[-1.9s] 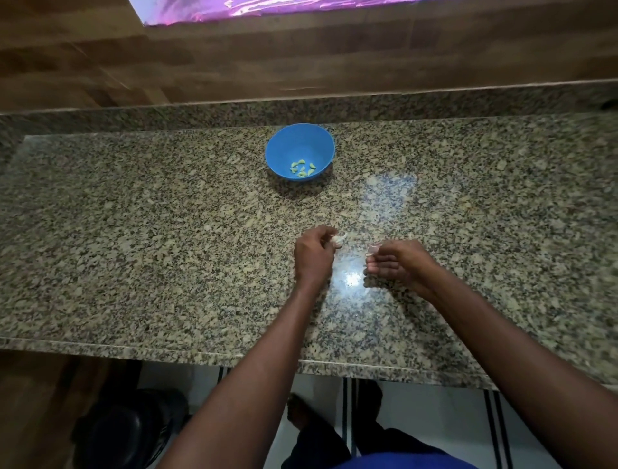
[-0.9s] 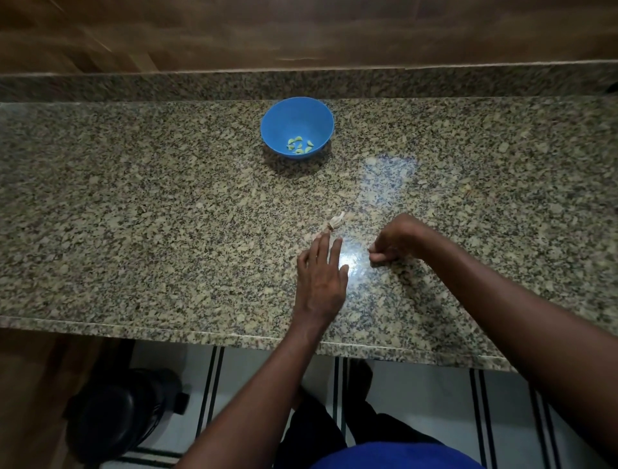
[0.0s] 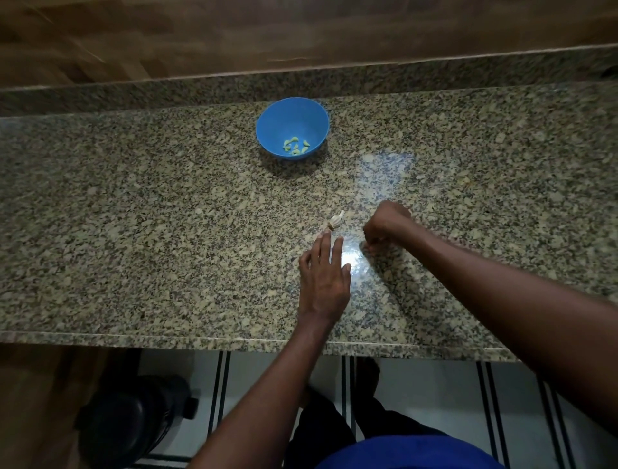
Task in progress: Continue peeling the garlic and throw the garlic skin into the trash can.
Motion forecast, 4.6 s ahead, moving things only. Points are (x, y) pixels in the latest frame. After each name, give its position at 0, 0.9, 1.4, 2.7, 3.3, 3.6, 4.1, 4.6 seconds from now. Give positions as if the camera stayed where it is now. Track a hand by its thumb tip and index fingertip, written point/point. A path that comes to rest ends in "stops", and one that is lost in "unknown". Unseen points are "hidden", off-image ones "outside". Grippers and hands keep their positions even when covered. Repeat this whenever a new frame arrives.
small garlic clove: hidden hidden (371, 255) (384, 245) (380, 246) (382, 247) (381, 242) (384, 248)
left hand: (344, 265)/(336, 240) (345, 263)/(336, 238) (361, 258)/(361, 250) (378, 243)/(377, 242) (373, 246)/(371, 246) (372, 246)/(374, 249) (375, 245)/(376, 247) (377, 249)/(378, 251)
right hand: (363, 237)/(375, 232) (363, 249)/(371, 242) (378, 263)/(380, 259) (385, 246)/(397, 255) (384, 246)/(388, 260) (387, 248)/(384, 249) (391, 261)/(389, 251) (392, 251)/(391, 247)

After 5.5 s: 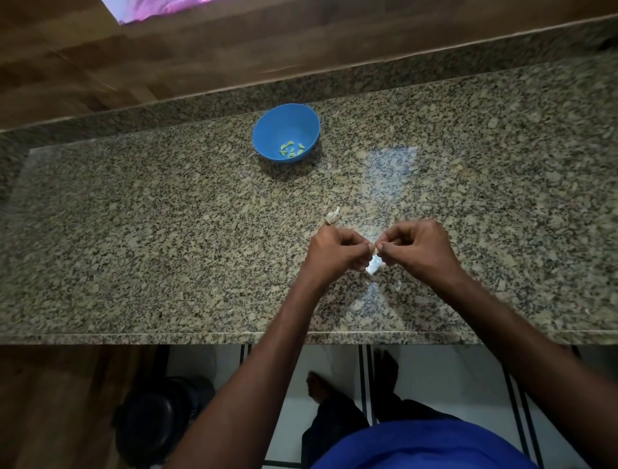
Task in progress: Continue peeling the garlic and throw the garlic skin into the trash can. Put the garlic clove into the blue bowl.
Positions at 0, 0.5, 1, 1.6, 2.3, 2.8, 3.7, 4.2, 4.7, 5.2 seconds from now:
small garlic clove: (375, 247) (375, 246) (376, 245) (375, 241) (373, 237) (394, 238) (373, 218) stops
papery garlic skin: hidden hidden hidden hidden (369, 251) (369, 255) (377, 249) (350, 268) (181, 344) outside
left hand: (369, 248)/(365, 255) (370, 252)/(373, 254) (369, 245)/(368, 246) (373, 245)/(368, 243) (364, 244)/(367, 241) (363, 254)/(367, 247) (375, 257)/(381, 267) (349, 272)/(348, 267) (182, 350)/(178, 345) outside
right hand: (379, 247)/(382, 246) (383, 245)/(384, 241) (386, 237)/(381, 245) (381, 242)/(381, 242) (379, 241)/(379, 238) (400, 237)/(404, 241) (405, 266)/(410, 258) (398, 267)/(398, 269) (219, 332)/(217, 334) outside

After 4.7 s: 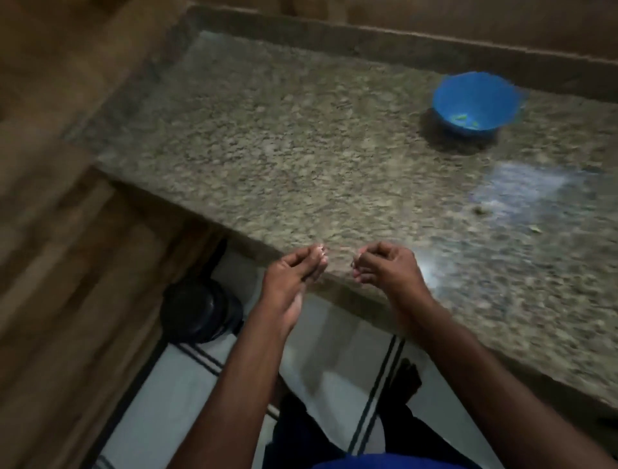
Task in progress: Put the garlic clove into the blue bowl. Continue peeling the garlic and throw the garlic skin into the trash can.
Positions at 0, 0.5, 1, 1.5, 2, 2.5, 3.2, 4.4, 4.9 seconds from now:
small garlic clove: (534, 229) (534, 229) (534, 229) (534, 229) (534, 229) (534, 229) (534, 229) (522, 138) (474, 126)
papery garlic skin: (323, 251) (87, 284) (86, 297) (166, 308) hidden hidden hidden hidden hidden
left hand: (319, 257)/(321, 251) (88, 290)/(86, 283) (88, 303)/(85, 299) (168, 311)/(165, 308) (192, 309)/(193, 311) (154, 291)/(153, 287) (314, 236)/(328, 237) (482, 234)/(477, 211) (484, 234)/(479, 211)
right hand: (358, 259)/(359, 259) (117, 276)/(117, 278) (115, 291)/(113, 293) (188, 301)/(185, 302) (205, 304)/(212, 302) (177, 287)/(164, 286) (364, 247)/(353, 247) (537, 133)/(537, 133) (534, 151)/(534, 152)

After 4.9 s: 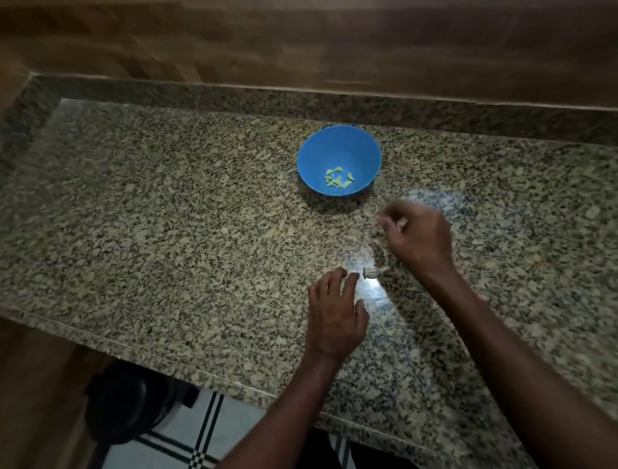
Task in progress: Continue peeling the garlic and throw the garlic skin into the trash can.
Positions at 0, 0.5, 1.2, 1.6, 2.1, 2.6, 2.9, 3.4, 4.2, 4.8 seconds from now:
partial white garlic bulb: (373, 273) (383, 282) (399, 295) (404, 298) (372, 279) (376, 293) stops
small garlic clove: hidden hidden hidden (411, 296) (412, 298) (410, 314) (409, 315) (409, 316) (410, 316) (407, 335)
left hand: (361, 304)/(354, 277) (360, 299)/(352, 269) (398, 300)/(390, 288) (400, 305)/(397, 295) (365, 280)/(370, 269) (350, 316)/(343, 287) (361, 324)/(345, 290) (362, 327)/(345, 290) (362, 323)/(353, 298) (403, 339)/(400, 334)
right hand: (381, 217)/(383, 217) (396, 285)/(396, 284) (410, 294)/(410, 293) (410, 299)/(410, 304) (419, 301)/(416, 302) (415, 316)/(419, 315) (407, 317)/(414, 312) (418, 308)/(413, 310) (415, 317)/(417, 317) (410, 336)/(415, 345)

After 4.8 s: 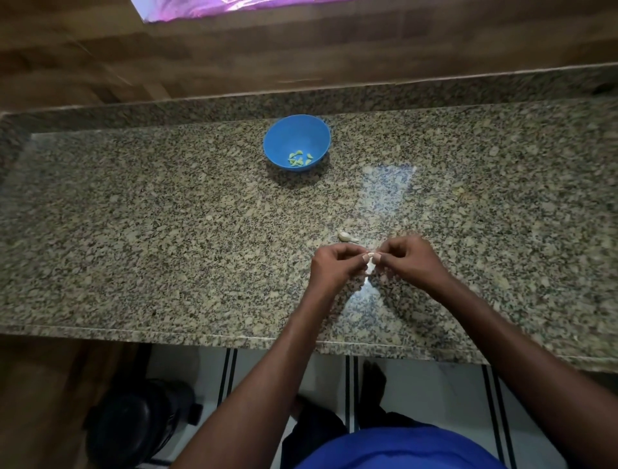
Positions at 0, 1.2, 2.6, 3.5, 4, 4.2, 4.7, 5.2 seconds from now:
small garlic clove: (372, 255) (381, 247) (377, 243) (388, 240) (383, 247) (386, 245) (380, 226) (380, 224)
left hand: (369, 258)/(366, 256) (372, 248)/(373, 244) (371, 246)/(372, 241) (369, 245)/(373, 241) (375, 245)/(375, 243) (379, 245)/(379, 244) (365, 225)/(371, 220) (353, 284)/(356, 284)
right hand: (374, 257)/(379, 262) (391, 252)/(389, 258) (398, 255)/(401, 262) (395, 241)/(395, 243) (393, 249)/(394, 247) (393, 248)/(396, 245) (398, 243)/(402, 249) (397, 269)/(397, 270)

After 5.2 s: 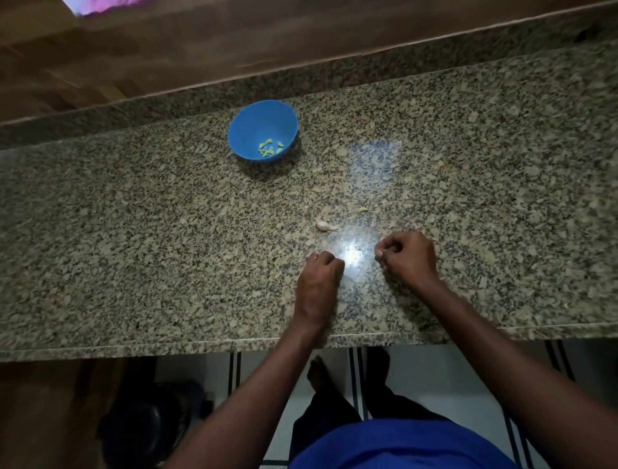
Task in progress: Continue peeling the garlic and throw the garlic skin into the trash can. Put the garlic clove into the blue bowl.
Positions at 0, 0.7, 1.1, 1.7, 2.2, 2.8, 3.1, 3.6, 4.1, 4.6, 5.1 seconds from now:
small garlic clove: (362, 210) (362, 210) (362, 210) (362, 210) (362, 210) (362, 210) (362, 210) (362, 210) (362, 210) (362, 206) (276, 121)
papery garlic skin: hidden (167, 355) outside outside (96, 455) hidden hidden hidden hidden hidden hidden
left hand: (336, 274)/(339, 273) (183, 343)/(177, 340) outside outside (111, 449)/(109, 439) (123, 434)/(131, 428) (32, 465)/(33, 457) outside (237, 281)/(255, 274) (306, 240)/(290, 219) (306, 238)/(291, 216)
right hand: (379, 253)/(379, 255) (210, 329)/(211, 326) outside outside (113, 427)/(109, 444) (108, 407)/(111, 418) (58, 430)/(62, 434) outside (284, 268)/(274, 275) (361, 213)/(361, 199) (275, 118)/(277, 117)

